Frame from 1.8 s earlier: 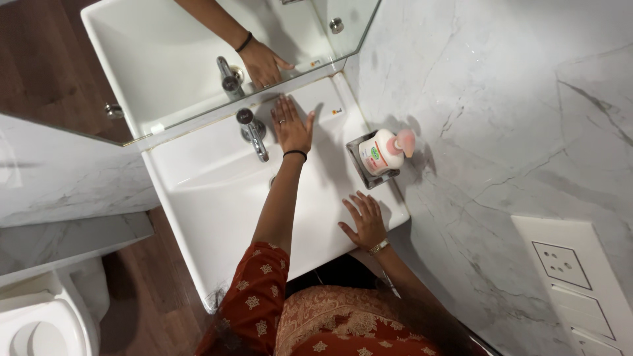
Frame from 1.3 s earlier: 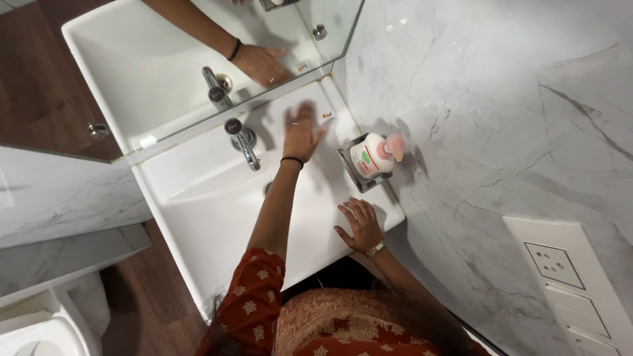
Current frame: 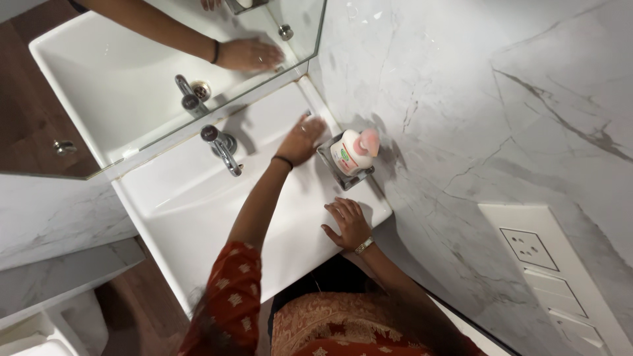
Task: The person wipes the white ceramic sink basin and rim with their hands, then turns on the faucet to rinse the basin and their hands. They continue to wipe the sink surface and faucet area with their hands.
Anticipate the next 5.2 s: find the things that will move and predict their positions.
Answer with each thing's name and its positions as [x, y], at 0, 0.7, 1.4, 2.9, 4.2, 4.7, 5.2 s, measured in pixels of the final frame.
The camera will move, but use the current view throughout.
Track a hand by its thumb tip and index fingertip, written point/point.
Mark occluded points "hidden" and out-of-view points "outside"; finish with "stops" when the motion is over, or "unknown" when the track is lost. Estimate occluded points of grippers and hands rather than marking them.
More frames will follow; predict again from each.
left hand: [322, 144]/[325, 121] [293, 144]/[265, 128] [314, 124]/[306, 107] [287, 189]/[305, 174] [316, 118]/[303, 98] [323, 103]/[306, 80] [318, 140]/[323, 114]

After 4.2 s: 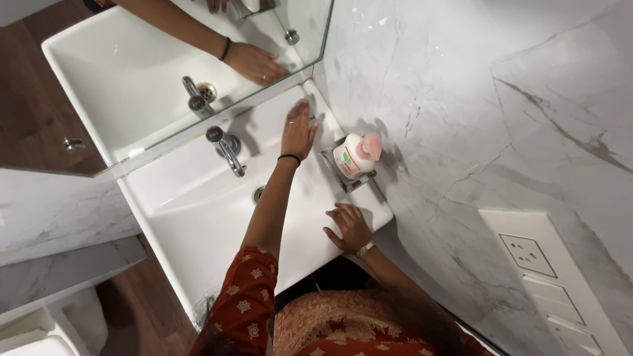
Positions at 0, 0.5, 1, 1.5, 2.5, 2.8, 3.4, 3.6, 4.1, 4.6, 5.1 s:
left hand: [317, 123]/[304, 103] [324, 108]/[308, 85] [320, 144]/[325, 119] [293, 122]/[267, 107] [323, 139]/[324, 113] [318, 146]/[312, 129] [272, 181]/[266, 165] [274, 166]/[278, 141] [320, 131]/[301, 109] [325, 129]/[312, 106] [330, 115]/[316, 91]

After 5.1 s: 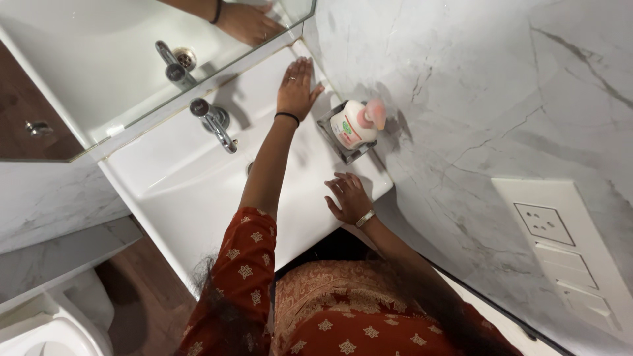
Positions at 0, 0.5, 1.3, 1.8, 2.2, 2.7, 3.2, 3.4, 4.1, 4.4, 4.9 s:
left hand: [324, 87]/[307, 61] [318, 116]/[306, 89] [270, 109]/[233, 102] [279, 117]/[245, 109] [294, 149]/[298, 126] [245, 162]/[217, 148] [200, 165]/[170, 166] [202, 154]/[171, 153] [150, 164]/[123, 168] [166, 180]/[137, 183] [252, 188]/[256, 185]

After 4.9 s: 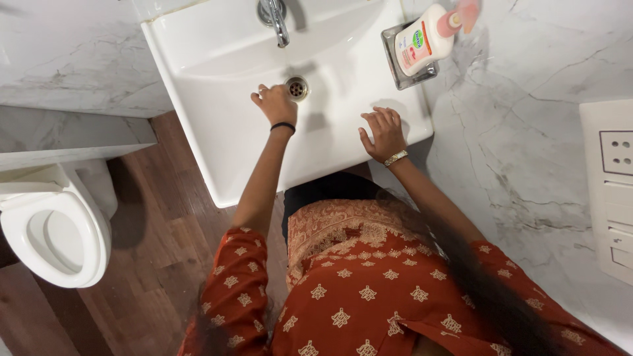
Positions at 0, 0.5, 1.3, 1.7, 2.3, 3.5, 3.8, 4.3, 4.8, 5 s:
left hand: [281, 102]/[285, 100] [302, 105]/[308, 92] [335, 33]/[307, 9] [341, 15]/outside [355, 10]/outside [374, 8]/outside outside outside outside [394, 3]/outside

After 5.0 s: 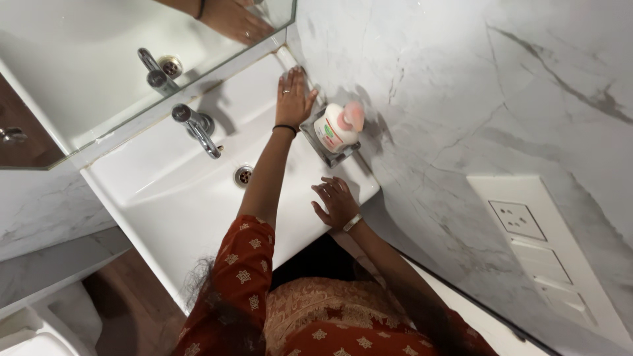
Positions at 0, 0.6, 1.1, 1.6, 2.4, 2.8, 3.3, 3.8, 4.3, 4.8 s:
left hand: [316, 91]/[299, 70] [342, 148]/[333, 121] [347, 156]/[342, 148] [355, 175]/[349, 149] [370, 215]/[373, 195] [277, 177]/[274, 168] [299, 128]/[287, 103] [305, 95]/[287, 74] [339, 151]/[335, 127] [365, 195]/[364, 171]
right hand: [314, 202]/[314, 187] [326, 228]/[326, 216] [331, 241]/[332, 228] [335, 252]/[335, 237] [338, 260]/[339, 245] [328, 265]/[327, 251] [331, 266]/[331, 252] [344, 256]/[344, 243] [342, 256]/[343, 243] [339, 262]/[339, 247]

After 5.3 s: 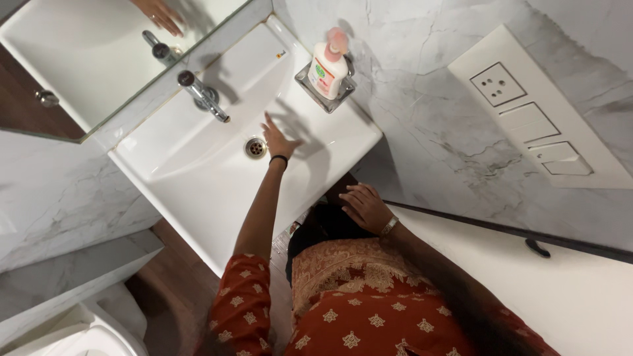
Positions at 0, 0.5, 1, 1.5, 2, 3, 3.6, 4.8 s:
left hand: [303, 141]/[267, 115] [371, 152]/[375, 132] [363, 137]/[364, 118] [345, 114]/[336, 100] [311, 96]/[309, 78] [306, 52]/[287, 34] [305, 42]/[286, 25] [296, 93]/[275, 71]
right hand: [344, 209]/[342, 196] [346, 204]/[345, 192] [347, 202]/[345, 190] [345, 199]/[344, 186] [344, 194]/[344, 183] [344, 187]/[343, 176] [348, 192]/[346, 180] [350, 199]/[346, 190]

